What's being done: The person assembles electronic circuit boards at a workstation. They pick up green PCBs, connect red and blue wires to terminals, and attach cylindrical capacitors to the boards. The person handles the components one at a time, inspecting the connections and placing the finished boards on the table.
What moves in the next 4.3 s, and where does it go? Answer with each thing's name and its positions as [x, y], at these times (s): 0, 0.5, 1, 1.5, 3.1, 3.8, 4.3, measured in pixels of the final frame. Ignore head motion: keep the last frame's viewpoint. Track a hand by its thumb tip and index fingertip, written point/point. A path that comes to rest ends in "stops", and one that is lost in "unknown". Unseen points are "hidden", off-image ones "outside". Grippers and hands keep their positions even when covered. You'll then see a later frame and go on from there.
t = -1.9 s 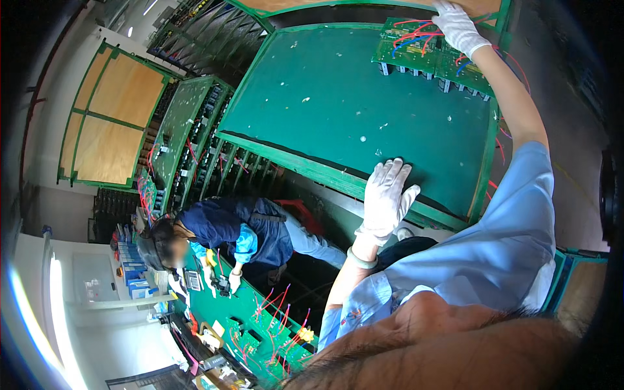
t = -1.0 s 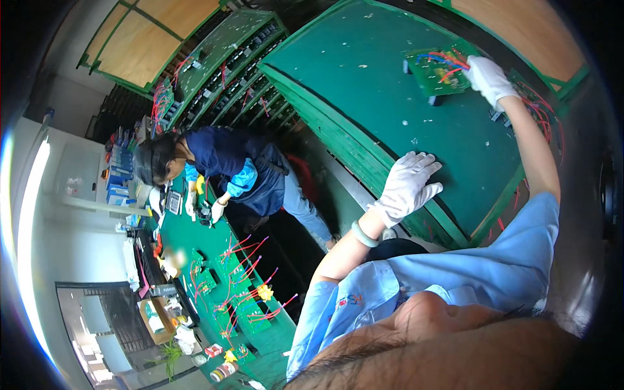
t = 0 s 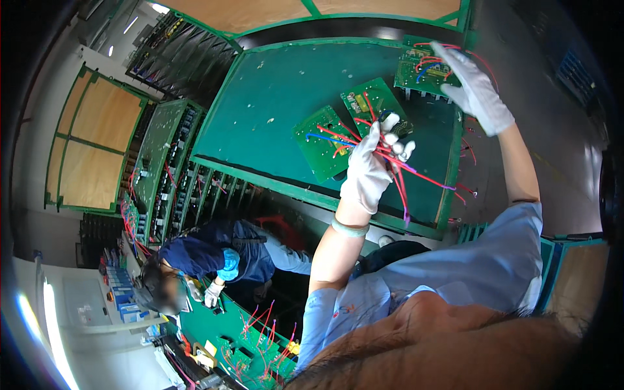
green circuit board with red and blue wires: [429, 51] [434, 53] [431, 70] [286, 148] [313, 386] outside outside
green circuit board with red and blue wires: [424, 74] [431, 77] [426, 91] [339, 169] [334, 384] outside outside
green circuit board with red and blue wires: [325, 144] [327, 141] [293, 166] [243, 326] outside stops
green circuit board with red and blue wires: [375, 109] [382, 116] [352, 138] [248, 270] outside stops
left hand: [372, 123]/[394, 119] [363, 128]/[391, 128] [319, 133]/[351, 129] [231, 310]/[242, 284] [407, 376]/[408, 373] [413, 317]/[413, 311] [385, 343]/[388, 340]
right hand: [452, 85]/[438, 46] [469, 66]/[461, 48] [457, 54]/[443, 41] [305, 90]/[272, 96] [320, 386]/outside [369, 376]/[368, 380] [305, 280]/[304, 280]

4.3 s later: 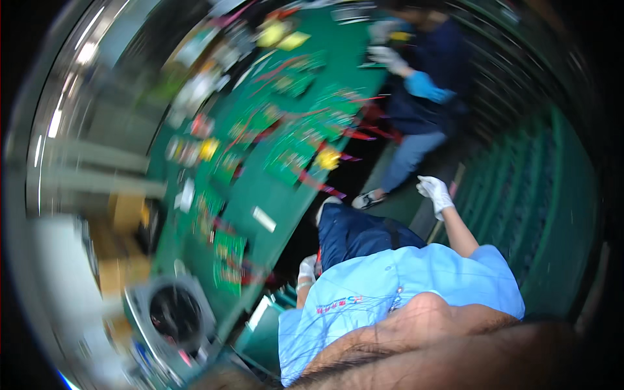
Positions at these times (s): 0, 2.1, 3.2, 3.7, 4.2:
left hand: [313, 260]/[317, 263] [355, 216]/[353, 219] [323, 292]/[324, 294] [302, 270]/[301, 272] [288, 271]/[285, 271]

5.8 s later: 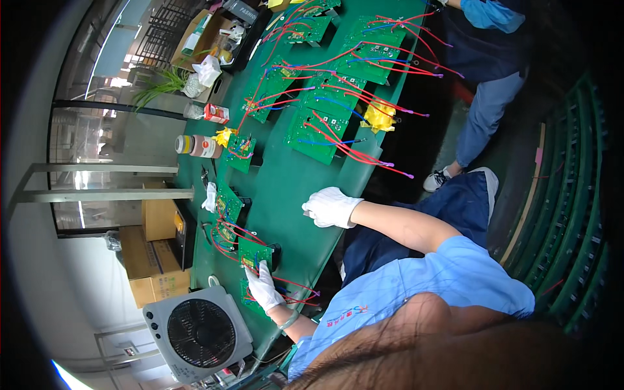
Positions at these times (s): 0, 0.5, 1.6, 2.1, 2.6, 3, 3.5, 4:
green circuit board with red and blue wires: [255, 255] [272, 219] [280, 212] [281, 213] [291, 212] [301, 216] [313, 222] [314, 219]
white utility knife: [310, 212] [311, 193] [316, 188] [318, 180] [324, 176] [346, 193] [359, 200] [372, 178]
strip of yellow tape: [249, 262] [263, 232] [273, 227] [276, 226] [288, 226] [295, 232] [305, 237] [308, 234]
left hand: [261, 263]/[246, 263] [279, 233]/[264, 230] [278, 290]/[265, 287] [250, 228]/[258, 223] [267, 218]/[270, 213] [273, 221]/[273, 215] [282, 222]/[283, 214] [286, 220]/[288, 214]
right hand: [321, 218]/[318, 214] [307, 196]/[297, 186] [314, 199]/[308, 185] [319, 194]/[315, 181] [324, 186]/[324, 175] [346, 203]/[346, 192] [359, 209]/[358, 201] [372, 186]/[365, 164]

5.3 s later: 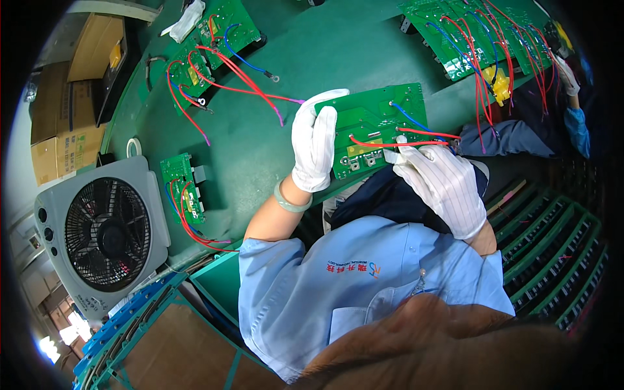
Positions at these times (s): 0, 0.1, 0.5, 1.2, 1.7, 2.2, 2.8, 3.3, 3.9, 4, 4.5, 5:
green circuit board with red and blue wires: [376, 130] [377, 129] [374, 129] [325, 97] [365, 123] [363, 137] [367, 131] [373, 137] [372, 137] [372, 139] [368, 134] [364, 124]
white utility knife: [396, 157] [396, 156] [398, 158] [415, 154] [421, 122] [418, 130] [422, 133] [426, 143] [428, 138] [422, 136] [424, 113] [540, 124]
strip of yellow tape: [364, 147] [364, 146] [363, 146] [328, 115] [386, 119] [381, 126] [385, 117] [393, 125] [393, 125] [395, 126] [381, 120] [539, 87]
left hand: [330, 110]/[340, 99] [330, 109]/[340, 99] [326, 108]/[338, 100] [308, 143]/[298, 127] [309, 150]/[316, 146] [334, 106]/[336, 86] [342, 108]/[337, 95] [348, 116]/[336, 98] [349, 117]/[340, 92] [349, 116]/[339, 95] [344, 112]/[335, 90] [324, 98]/[327, 91]
right hand: [406, 171]/[409, 150] [406, 171]/[410, 151] [406, 174]/[409, 149] [405, 165]/[419, 126] [411, 129]/[415, 100] [404, 135]/[406, 104] [421, 142]/[427, 99] [428, 157]/[442, 143] [425, 146]/[427, 123] [424, 146]/[414, 115] [428, 135]/[398, 111] [532, 118]/[541, 100]

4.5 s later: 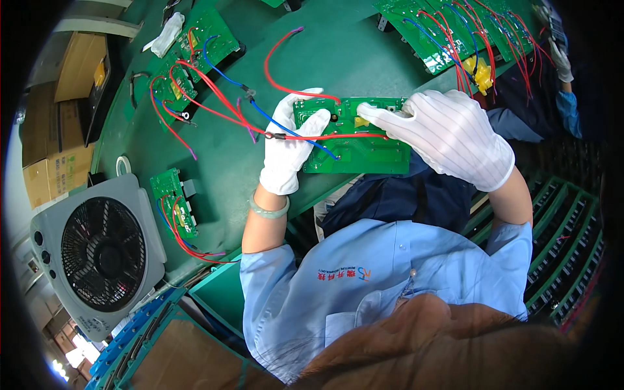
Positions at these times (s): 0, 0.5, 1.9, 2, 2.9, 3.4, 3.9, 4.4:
white utility knife: [407, 109] [526, 111] [428, 80] [423, 83] [423, 91] [406, 96] [408, 88] [429, 112]
strip of yellow tape: [364, 120] [522, 74] hidden hidden hidden hidden hidden hidden
left hand: [327, 115]/[317, 94] [307, 103]/[309, 95] [290, 116]/[307, 105] [291, 118]/[306, 105] [309, 117]/[301, 102] [318, 112]/[301, 96] [319, 111]/[305, 94] [327, 112]/[323, 99]
right hand: [413, 131]/[380, 109] [518, 105]/[526, 87] [409, 80]/[409, 62] [402, 81]/[401, 63] [416, 97]/[419, 71] [412, 106]/[417, 84] [411, 98]/[416, 78] [426, 117]/[425, 91]

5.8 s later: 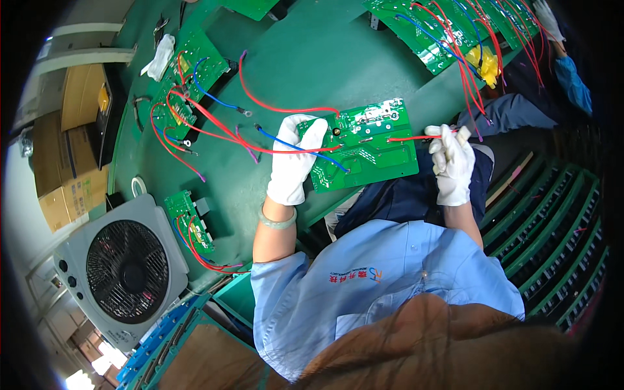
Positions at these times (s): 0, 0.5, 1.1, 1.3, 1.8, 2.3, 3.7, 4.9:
green circuit board with red and blue wires: [361, 145] [361, 143] [363, 148] [362, 139] [359, 144] [359, 145] [358, 146] [371, 137]
white utility knife: [456, 141] [462, 146] [296, 122] [388, 64] [480, 115] [466, 116] [360, 111] [469, 114]
left hand: [323, 124]/[315, 121] [321, 121]/[316, 117] [328, 129]/[319, 119] [332, 125]/[322, 116] [325, 126]/[315, 118] [325, 125]/[319, 117] [322, 128]/[325, 113] [330, 130]/[323, 125]
right hand: [446, 127]/[431, 132] [459, 135]/[446, 148] [297, 123]/[291, 99] [368, 71]/[355, 70] [464, 109]/[450, 106] [454, 114]/[435, 118] [325, 145]/[319, 126] [449, 110]/[437, 105]

